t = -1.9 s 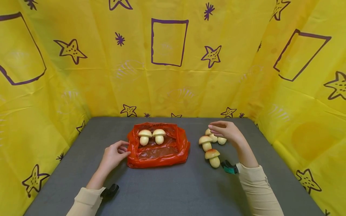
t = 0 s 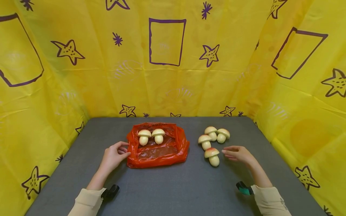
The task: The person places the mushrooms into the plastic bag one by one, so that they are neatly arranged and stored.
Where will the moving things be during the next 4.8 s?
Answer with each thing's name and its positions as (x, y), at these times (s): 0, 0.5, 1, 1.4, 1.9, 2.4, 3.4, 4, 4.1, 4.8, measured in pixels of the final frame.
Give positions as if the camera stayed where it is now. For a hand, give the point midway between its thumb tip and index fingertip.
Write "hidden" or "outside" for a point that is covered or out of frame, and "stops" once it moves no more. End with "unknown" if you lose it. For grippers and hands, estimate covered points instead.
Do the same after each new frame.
cream mushroom with red-tinged cap: (212, 157) (212, 157) (211, 158) (210, 157) (210, 157) (210, 156) (211, 152) (209, 146) (209, 144) (202, 135)
right hand: (222, 152) (217, 157) (213, 160) (213, 160) (212, 161) (210, 162) (211, 158) (208, 151) (208, 150) (201, 141)

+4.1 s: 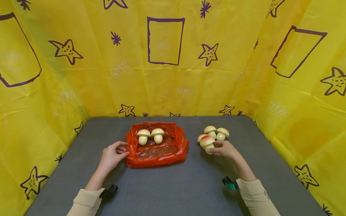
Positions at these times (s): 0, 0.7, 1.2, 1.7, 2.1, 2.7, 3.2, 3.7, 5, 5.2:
cream mushroom with red-tinged cap: (208, 143) (201, 134) (197, 130) (189, 127) (182, 124) (172, 121) (168, 123) (169, 125) (171, 132) (171, 132)
right hand: (207, 149) (200, 140) (197, 134) (189, 130) (182, 127) (170, 125) (167, 125) (168, 128) (171, 137) (170, 137)

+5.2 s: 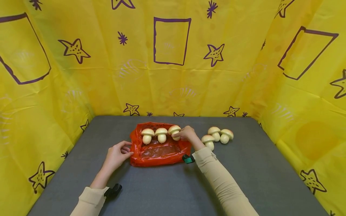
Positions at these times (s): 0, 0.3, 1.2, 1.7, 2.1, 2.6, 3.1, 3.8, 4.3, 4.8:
right hand: (174, 137) (174, 137) (174, 139) (176, 138) (176, 136) (175, 134) (178, 133) (191, 131) (201, 132) (210, 136)

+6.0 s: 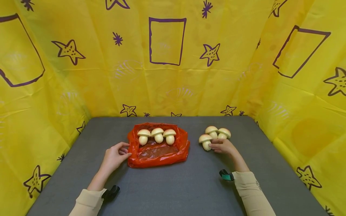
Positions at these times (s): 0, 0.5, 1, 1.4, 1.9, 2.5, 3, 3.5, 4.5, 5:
cream mushroom with tan cap: (206, 142) (206, 142) (205, 142) (205, 142) (205, 142) (205, 141) (205, 140) (204, 138) (198, 133) (193, 131)
right hand: (209, 144) (207, 146) (205, 147) (205, 147) (205, 148) (205, 145) (206, 144) (204, 143) (198, 139) (194, 135)

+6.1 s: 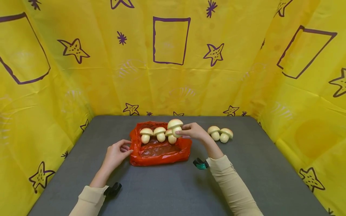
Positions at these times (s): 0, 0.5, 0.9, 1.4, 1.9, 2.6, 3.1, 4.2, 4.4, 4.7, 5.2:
cream mushroom with tan cap: (176, 127) (166, 129) (158, 131) (151, 134) (147, 140) (147, 147) stops
right hand: (176, 131) (165, 135) (157, 135) (149, 141) (146, 146) (146, 152) (146, 151) (146, 154) (146, 153) (150, 151) (149, 151)

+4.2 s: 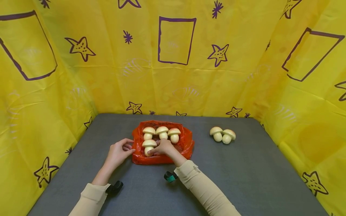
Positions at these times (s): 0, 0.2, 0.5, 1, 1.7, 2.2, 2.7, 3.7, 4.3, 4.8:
right hand: (149, 153) (149, 152) (153, 150) (152, 150) (148, 151) (150, 148) (162, 141) (188, 130) (203, 132) (216, 134)

